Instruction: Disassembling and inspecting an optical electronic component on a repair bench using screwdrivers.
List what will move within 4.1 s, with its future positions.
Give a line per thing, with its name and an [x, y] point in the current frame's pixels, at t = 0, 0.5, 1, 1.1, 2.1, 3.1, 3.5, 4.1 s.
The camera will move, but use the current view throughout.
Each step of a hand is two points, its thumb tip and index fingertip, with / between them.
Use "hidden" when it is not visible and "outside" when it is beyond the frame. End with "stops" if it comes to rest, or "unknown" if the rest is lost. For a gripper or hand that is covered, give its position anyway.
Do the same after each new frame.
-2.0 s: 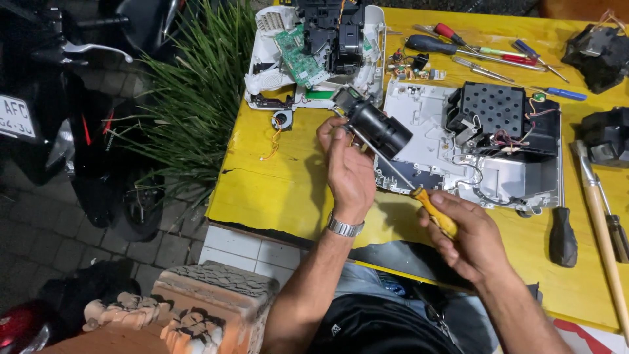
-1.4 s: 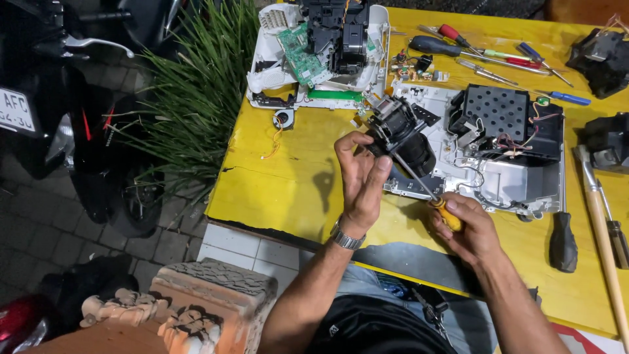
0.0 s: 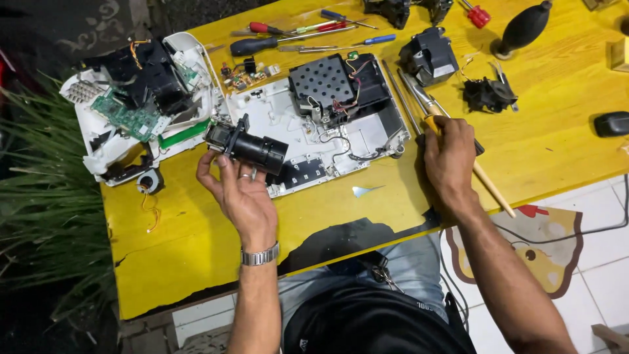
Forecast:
black projector lens assembly: [248, 148] [243, 148] [237, 150] [237, 148] [242, 148] [237, 152] stops
yellow-handled screwdriver: [426, 118] [421, 131] stops
long black-handled screwdriver: [412, 121] [420, 142] [444, 139] [461, 145] [327, 227] [337, 219] [335, 216] [328, 217]
left hand: [222, 161]/[215, 157] [210, 162]/[212, 151] [203, 166]/[207, 157] [202, 165]/[207, 157] [212, 167]/[214, 158] [212, 173]/[209, 165] stops
right hand: [429, 130]/[436, 121] [421, 158]/[436, 142] [465, 162]/[460, 145] [478, 175]/[473, 215] [358, 245]/[357, 224] [361, 235]/[358, 213] [356, 227]/[350, 212] [352, 217]/[340, 217]

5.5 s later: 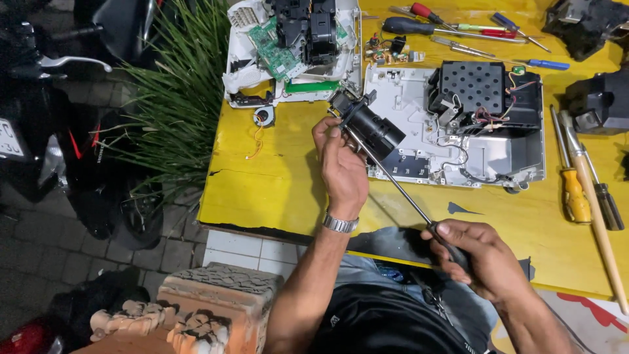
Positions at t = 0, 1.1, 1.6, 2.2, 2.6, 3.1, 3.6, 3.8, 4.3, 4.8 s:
black projector lens assembly: [366, 122] [364, 123] [366, 128] [369, 128] [373, 130] [369, 124] [374, 132] [371, 130] [361, 119] [366, 117]
long black-handled screwdriver: [429, 222] [428, 221] [431, 221] [438, 224] [430, 228] [432, 225] [430, 228] [426, 232] [448, 222] [457, 214]
left hand: [336, 135]/[336, 125] [334, 134]/[333, 125] [339, 139]/[337, 131] [342, 140]/[340, 130] [343, 142]/[342, 132] [339, 136]/[339, 124] [344, 143]/[345, 131] [338, 144]/[339, 133] [353, 144]/[338, 125] [369, 151]/[348, 132]
right hand: [438, 228]/[422, 240] [429, 238]/[432, 234] [439, 230]/[442, 250] [440, 240]/[448, 244] [437, 235]/[427, 246] [436, 235]/[437, 254] [434, 237]/[421, 245] [436, 236]/[413, 245] [450, 236]/[436, 235] [455, 231]/[446, 225]

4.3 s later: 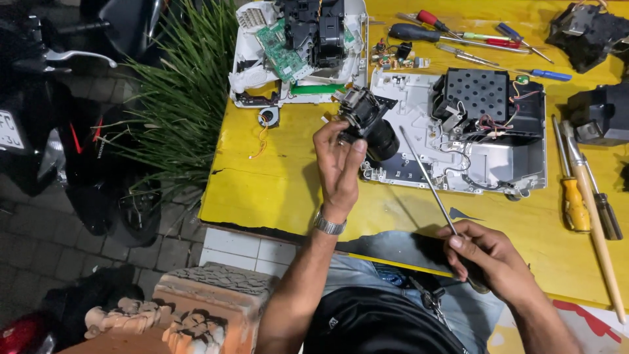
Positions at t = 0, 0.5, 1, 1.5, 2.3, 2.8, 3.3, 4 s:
black projector lens assembly: [369, 121] [374, 119] [383, 126] [384, 129] [385, 137] [384, 137] [383, 134] [379, 132]
long black-handled screwdriver: [451, 226] [460, 219] [478, 216] [474, 219] [450, 229] [449, 228] [447, 227] [442, 226]
left hand: [360, 145]/[345, 127] [375, 153]/[355, 134] [380, 161]/[357, 137] [362, 143]/[344, 117] [356, 127]/[358, 110] [364, 127]/[353, 112] [366, 125]/[352, 113] [365, 127]/[366, 122]
right hand: [453, 240]/[438, 239] [458, 236]/[448, 230] [471, 229]/[467, 219] [468, 234]/[464, 223] [456, 261]/[454, 229] [454, 260]/[452, 228] [454, 256]/[451, 223] [448, 247]/[443, 217]

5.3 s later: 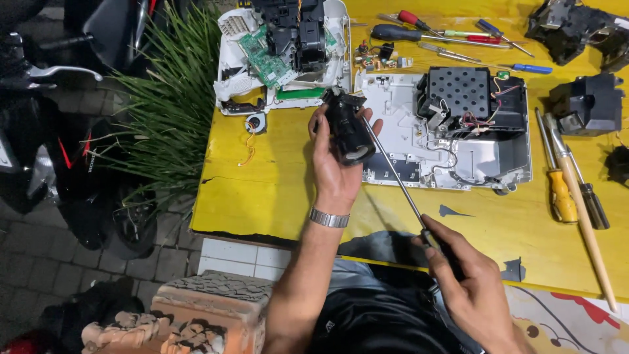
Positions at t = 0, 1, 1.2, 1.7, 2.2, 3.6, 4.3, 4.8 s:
black projector lens assembly: [347, 125] [351, 128] [353, 129] [349, 129] [341, 115] [361, 122] [359, 122] [359, 127]
long black-handled screwdriver: [422, 223] [425, 216] [424, 216] [424, 216] [447, 231] [415, 218] [408, 216] [409, 222]
left hand: [322, 120]/[328, 107] [336, 123]/[331, 112] [342, 125]/[334, 113] [336, 126]/[329, 114] [307, 117]/[313, 93] [327, 122]/[337, 98] [325, 123]/[343, 110] [330, 127]/[341, 117]
right hand: [430, 251]/[424, 219] [428, 241]/[424, 213] [426, 239]/[423, 210] [427, 233]/[422, 211] [457, 265]/[455, 236] [423, 243]/[415, 215] [412, 238]/[407, 211] [414, 238]/[408, 213]

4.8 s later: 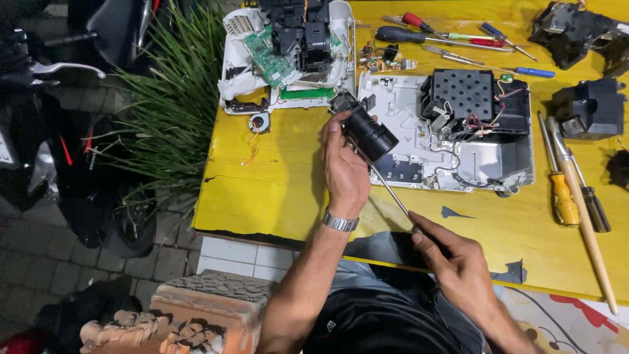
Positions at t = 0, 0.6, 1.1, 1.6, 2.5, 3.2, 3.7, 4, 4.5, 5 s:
black projector lens assembly: [364, 128] [357, 116] [391, 124] [425, 142] [465, 169] [534, 185] [546, 182] [538, 183] [530, 183] [564, 200]
long black-handled screwdriver: [413, 223] [426, 224] [557, 185] [541, 169] [549, 177] stops
black U-shaped optical engine housing: [581, 30] [581, 30] [581, 30] [581, 30] [581, 30] [581, 30] [581, 30] [583, 42] [587, 43] outside
left hand: [335, 128]/[346, 117] [324, 119]/[333, 96] [364, 124]/[366, 100] [397, 138]/[403, 113] [469, 181]/[419, 127] [557, 74]/[565, 45] [553, 54]/outside [553, 69]/outside [560, 61]/[595, 16] [563, 63]/outside
right hand: [417, 239]/[411, 214] [432, 245]/[423, 222] [545, 210]/[562, 183] [524, 193]/[543, 172] [443, 204]/[481, 164] [551, 217]/[518, 190] [572, 206]/[528, 188] [562, 205]/[519, 184] [552, 208]/[517, 188] [589, 226]/[529, 204]

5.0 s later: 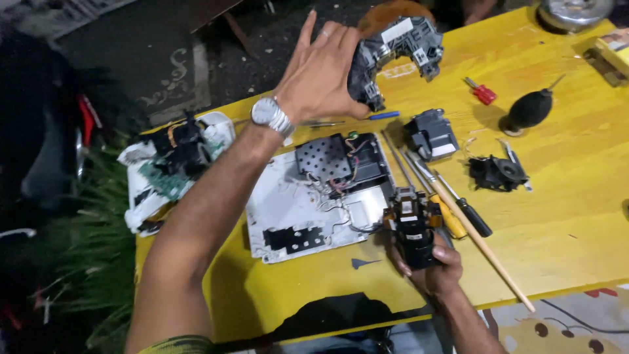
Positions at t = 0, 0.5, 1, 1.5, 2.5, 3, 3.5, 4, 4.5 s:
black projector lens assembly: [413, 228] [358, 249] [333, 247] [330, 244] [306, 221] [301, 210] [313, 203] [310, 211] [304, 209]
black U-shaped optical engine housing: [395, 53] [294, 182] [291, 210] [295, 206] [283, 196] [280, 190] [280, 191] [280, 197] [277, 196]
left hand: [371, 114]/[359, 40] [286, 239]/[250, 179] [287, 266]/[254, 196] [291, 261]/[264, 198] [280, 241]/[268, 187] [283, 229]/[265, 182] [277, 226]/[266, 186] [278, 237]/[272, 190] [271, 229]/[270, 188]
right hand: [434, 248]/[393, 238] [394, 274]/[357, 251] [374, 263]/[341, 262] [364, 248]/[338, 259] [341, 230]/[317, 236] [328, 217]/[309, 229] [311, 252]/[321, 202] [303, 243]/[315, 206] [289, 249]/[304, 205]

